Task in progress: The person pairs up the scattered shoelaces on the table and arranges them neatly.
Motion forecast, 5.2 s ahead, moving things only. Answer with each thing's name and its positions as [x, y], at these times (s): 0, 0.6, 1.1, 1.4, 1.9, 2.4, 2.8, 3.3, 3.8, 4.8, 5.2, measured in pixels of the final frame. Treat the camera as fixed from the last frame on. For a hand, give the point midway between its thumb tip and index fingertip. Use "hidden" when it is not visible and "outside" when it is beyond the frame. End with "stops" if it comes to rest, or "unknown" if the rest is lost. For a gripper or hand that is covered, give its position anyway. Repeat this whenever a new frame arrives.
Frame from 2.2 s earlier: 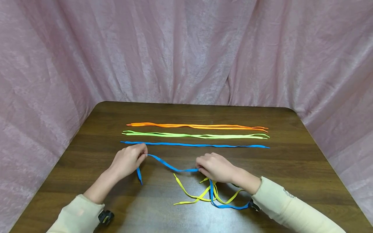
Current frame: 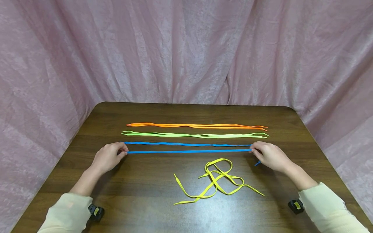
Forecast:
left hand: [126, 152] [116, 151] [115, 150] [116, 148] [118, 143] [121, 143] [122, 143] [123, 143] [121, 140] [151, 153] [166, 165]
right hand: [249, 150] [261, 150] [265, 151] [263, 149] [263, 146] [263, 146] [263, 147] [263, 147] [263, 147] [246, 149] [235, 154]

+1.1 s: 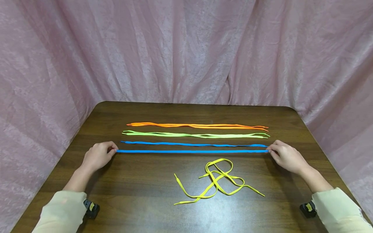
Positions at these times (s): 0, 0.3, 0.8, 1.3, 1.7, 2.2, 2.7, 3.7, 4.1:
left hand: [116, 150] [117, 147] [119, 143] [121, 142] [122, 142] [123, 142] [122, 140] [151, 153] [166, 165]
right hand: [265, 151] [264, 149] [264, 146] [264, 146] [263, 147] [264, 148] [264, 147] [246, 150] [235, 155]

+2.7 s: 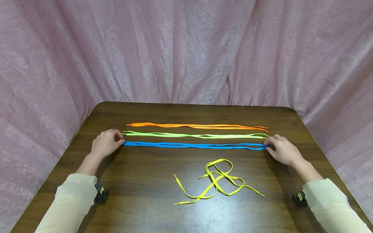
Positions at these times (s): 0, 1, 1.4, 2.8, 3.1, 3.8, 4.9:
yellow shoelace: [212, 177] [212, 177] [212, 177] [212, 177] [209, 192] [202, 185] [209, 166]
left hand: [122, 140] [151, 153] [166, 165] [173, 178] [169, 172] [162, 160] [152, 156]
right hand: [264, 147] [246, 150] [235, 155] [211, 173] [207, 181] [206, 185] [221, 170]

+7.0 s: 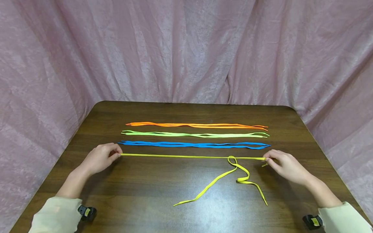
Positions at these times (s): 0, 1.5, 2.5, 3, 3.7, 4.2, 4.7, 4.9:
left hand: [120, 155] [114, 151] [116, 152] [117, 151] [122, 150] [141, 155] [163, 166] [172, 172]
right hand: [262, 160] [272, 155] [269, 154] [268, 154] [268, 153] [266, 156] [259, 159] [257, 161]

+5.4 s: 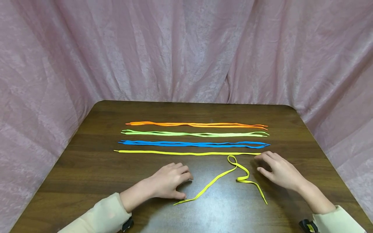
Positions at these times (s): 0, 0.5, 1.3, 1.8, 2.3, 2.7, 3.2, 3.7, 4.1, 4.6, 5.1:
yellow shoelace: [235, 162] [235, 162] [236, 163] [234, 163] [228, 163] [219, 165] [209, 164] [202, 163] [199, 162] [197, 158] [197, 156]
left hand: [187, 187] [186, 196] [185, 183] [182, 173] [175, 170] [159, 164] [141, 160] [131, 158] [126, 157] [121, 153] [119, 151]
right hand: [254, 163] [250, 167] [249, 179] [253, 181] [258, 174] [264, 168] [268, 167] [269, 166] [268, 164] [269, 160] [270, 156]

